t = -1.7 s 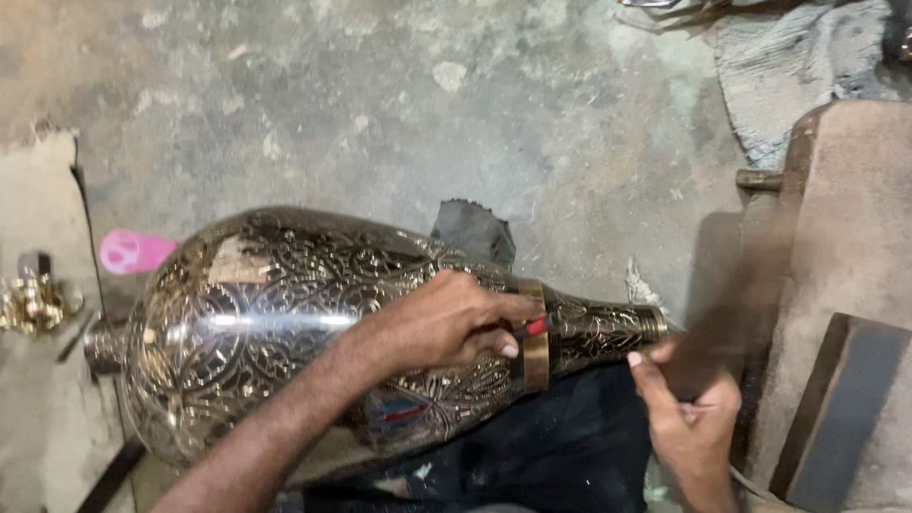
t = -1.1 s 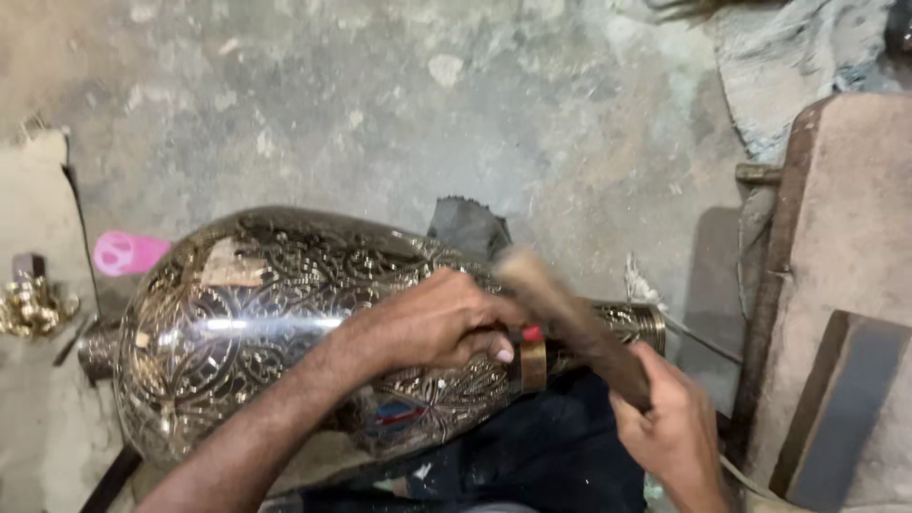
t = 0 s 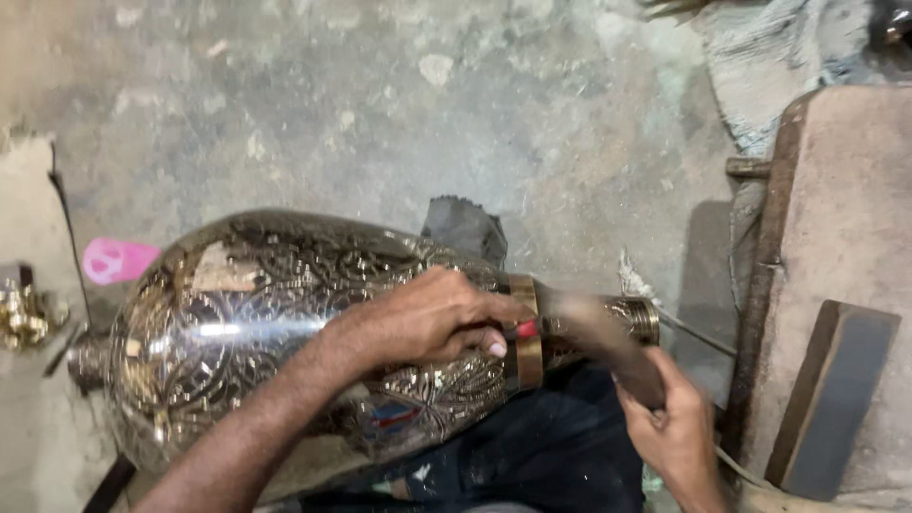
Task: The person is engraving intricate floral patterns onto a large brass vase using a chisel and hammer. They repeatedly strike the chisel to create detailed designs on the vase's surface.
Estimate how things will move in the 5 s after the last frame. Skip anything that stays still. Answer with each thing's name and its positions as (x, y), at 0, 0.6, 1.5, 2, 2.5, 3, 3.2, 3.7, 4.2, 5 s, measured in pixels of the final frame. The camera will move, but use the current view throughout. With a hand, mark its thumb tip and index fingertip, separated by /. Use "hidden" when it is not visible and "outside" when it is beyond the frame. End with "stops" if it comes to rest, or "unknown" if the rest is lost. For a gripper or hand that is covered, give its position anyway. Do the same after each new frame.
wooden striking stick: (613, 346) (617, 337) (658, 345) (521, 266) (469, 250) (439, 266) (444, 265) (435, 264) (488, 142) (452, 282)
small metal chisel with red band: (524, 329) (518, 315) (345, 304) (386, 305) (391, 309) (397, 314) (402, 314) (404, 316) (405, 310) (403, 321)
left hand: (511, 353)/(535, 313) (504, 342)/(520, 306) (368, 323)/(347, 280) (388, 321)/(376, 284) (403, 323)/(382, 289) (409, 324)/(399, 305) (411, 326)/(404, 308) (406, 334)/(407, 312) (408, 330)/(404, 304) (416, 325)/(414, 308)
right hand: (620, 381)/(626, 360) (622, 382)/(639, 376) (604, 421)/(612, 400) (585, 320)/(586, 272) (570, 237)/(567, 229) (532, 212)/(514, 207) (537, 218)/(521, 209) (543, 233)/(525, 228) (548, 246)/(511, 228) (563, 267)/(534, 239)

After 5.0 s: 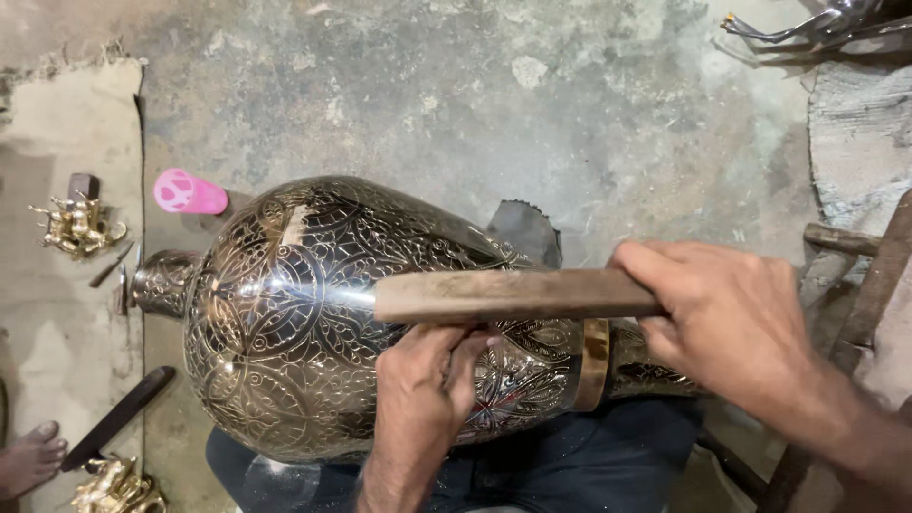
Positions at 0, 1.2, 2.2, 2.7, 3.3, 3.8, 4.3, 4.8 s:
wooden striking stick: (524, 295) (533, 270) (515, 282) (530, 277) (521, 297) (498, 281) (555, 193) (528, 247)
left hand: (487, 334)/(488, 316) (470, 332)/(463, 295) (460, 336)/(469, 313) (475, 334)/(473, 323) (472, 339)/(479, 322) (460, 327)/(469, 313) (459, 325)/(463, 301) (461, 333)/(464, 302)
right hand: (646, 305)/(623, 270) (643, 290)/(628, 277) (636, 250)/(621, 247) (647, 256)/(630, 256) (645, 272)/(632, 270) (628, 294)/(600, 271) (615, 302)/(607, 286) (615, 307)/(603, 288)

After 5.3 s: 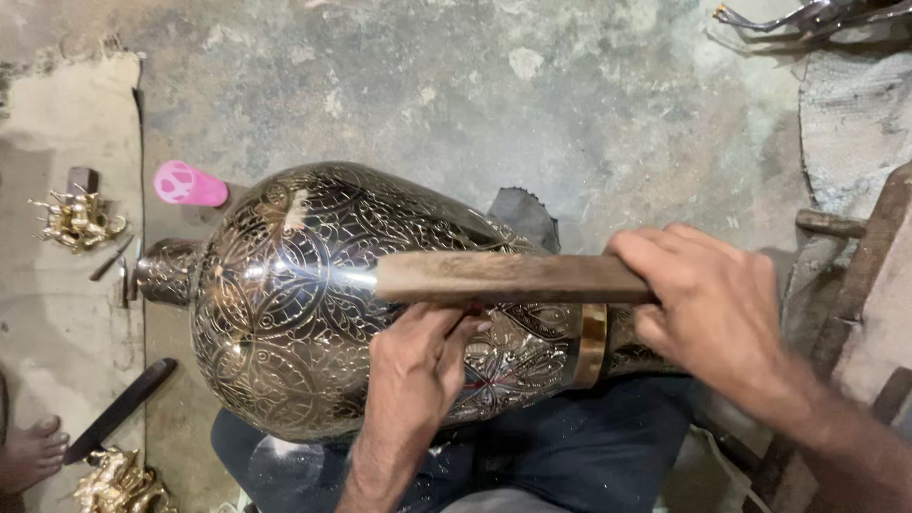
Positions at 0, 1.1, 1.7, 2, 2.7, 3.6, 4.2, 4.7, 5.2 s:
wooden striking stick: (520, 278) (535, 243) (533, 200) (523, 189) (508, 243) (540, 270) (624, 183) (576, 260) (517, 247)
small metal chisel with red band: (467, 309) (482, 293) (480, 297) (476, 294) (480, 296) (475, 316) (328, 307) (469, 309) (451, 321)
left hand: (470, 316)/(479, 304) (488, 312)/(480, 274) (489, 315)/(475, 277) (485, 316)/(473, 281) (486, 313)/(479, 283) (476, 315)/(483, 301) (365, 308)/(355, 287) (467, 333)/(461, 291) (459, 338)/(454, 298)
right hand: (641, 286)/(610, 261) (655, 244)/(643, 242) (662, 234)/(649, 224) (678, 229)/(644, 220) (645, 247)/(624, 235) (652, 230)/(636, 227) (678, 292)/(675, 239) (644, 330)/(648, 290) (625, 269)/(624, 241)

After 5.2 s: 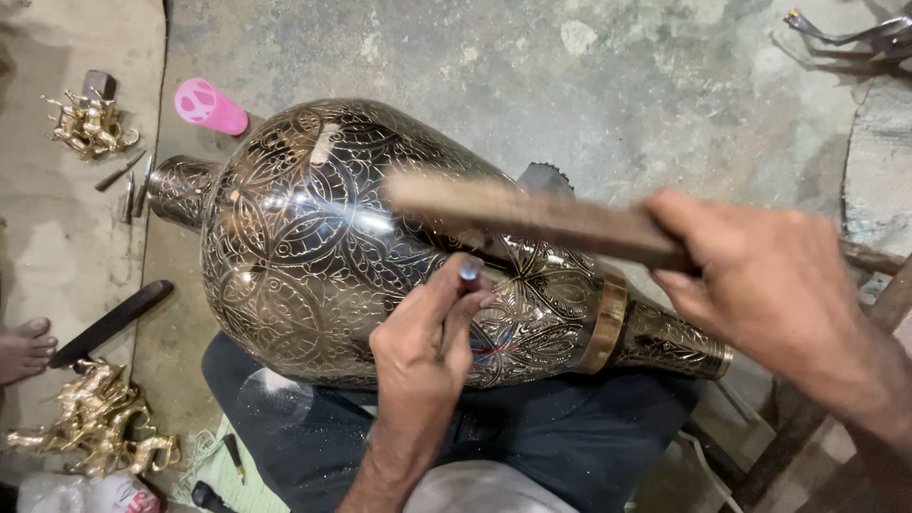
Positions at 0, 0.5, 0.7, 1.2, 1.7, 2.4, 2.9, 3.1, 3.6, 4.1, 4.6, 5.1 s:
wooden striking stick: (542, 221) (513, 260) (517, 257) (509, 273) (526, 236) (573, 230) (539, 162) (503, 244) (518, 156) (505, 241) (509, 265) (533, 263)
small metal chisel with red band: (469, 278) (473, 299) (473, 293) (469, 308) (481, 283) (468, 281) (474, 279) (471, 284) (482, 278) (478, 287) (475, 294) (483, 290)
left hand: (473, 297)/(477, 255) (475, 296)/(484, 272) (473, 293)/(484, 277) (471, 296)/(481, 287) (478, 300)/(483, 276) (479, 286)/(479, 259) (478, 290)/(480, 254) (469, 305)/(480, 276) (476, 297)/(475, 260) (465, 300)/(485, 277) (474, 296)/(494, 274) (484, 292)/(497, 274)
right hand: (649, 259)/(652, 231) (670, 244)/(656, 239) (673, 253)/(653, 233) (667, 261)/(642, 241) (664, 266)/(645, 253) (700, 272)/(685, 252) (643, 255)/(646, 245) (679, 256)/(653, 235) (676, 268)/(643, 238) (651, 273)/(640, 251) (657, 287)/(635, 258) (674, 299)/(662, 262)

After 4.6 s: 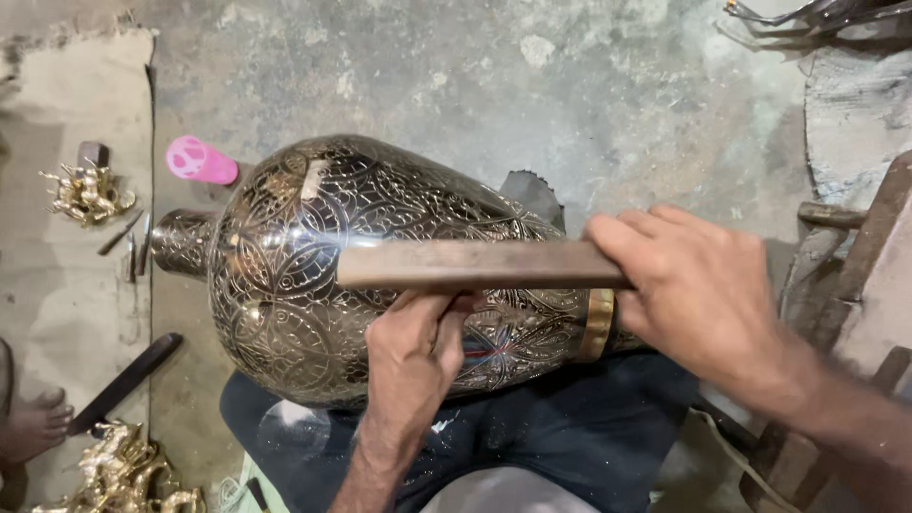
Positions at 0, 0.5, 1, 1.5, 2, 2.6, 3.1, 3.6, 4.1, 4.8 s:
wooden striking stick: (487, 265) (510, 260) (539, 255) (562, 253) (585, 252) (560, 284) (649, 271) (586, 296) (647, 307) (695, 434)
small metal chisel with red band: (459, 296) (466, 291) (471, 285) (479, 282) (491, 281) (494, 286) (495, 291) (494, 293) (492, 296) (441, 273)
left hand: (458, 299)/(473, 275) (467, 293)/(476, 274) (472, 296)/(478, 271) (474, 294)/(490, 272) (469, 300)/(487, 266) (468, 300)/(490, 295) (468, 308)/(488, 281) (466, 306)/(499, 284) (474, 320)/(498, 290) (460, 290)/(456, 260)
right hand: (626, 266)/(601, 242) (643, 274)/(625, 241) (654, 285)/(632, 241) (651, 286)/(637, 254) (653, 289)/(657, 264) (662, 319)/(649, 273) (649, 313)/(650, 288) (681, 329)/(662, 292) (698, 346)/(685, 304) (604, 434)/(626, 427)

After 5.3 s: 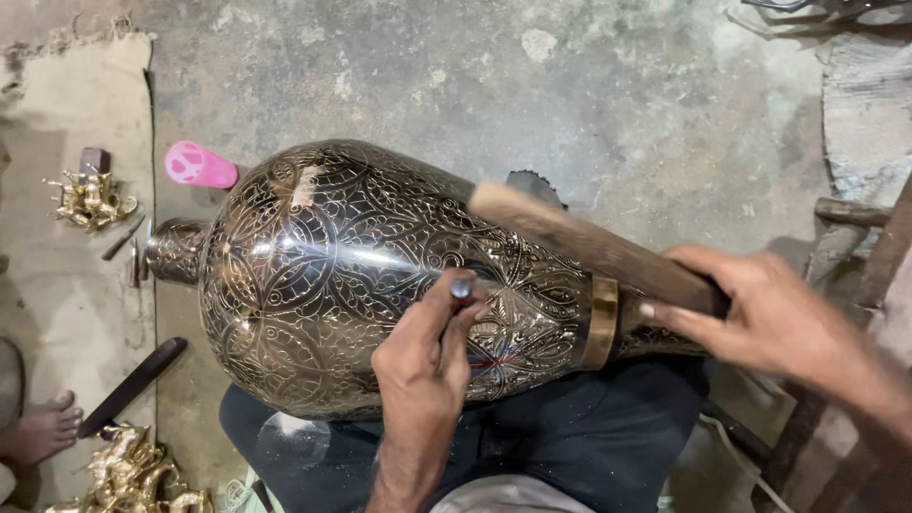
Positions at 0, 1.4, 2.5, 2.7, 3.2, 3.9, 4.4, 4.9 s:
wooden striking stick: (598, 249) (513, 278) (463, 252) (465, 280) (491, 253) (558, 255) (543, 228) (534, 246)
left hand: (468, 301)/(467, 266) (473, 308)/(473, 293) (470, 306)/(471, 289) (468, 313)/(471, 288) (468, 308)/(470, 293) (473, 298)/(479, 285) (478, 294)/(470, 261) (468, 306)/(464, 295)
right hand: (658, 319)/(663, 274) (664, 243)/(651, 243) (643, 247)/(627, 234) (632, 251)/(612, 230) (662, 225)/(640, 220) (679, 220)/(667, 222) (669, 198)/(655, 202) (680, 233)/(664, 230)

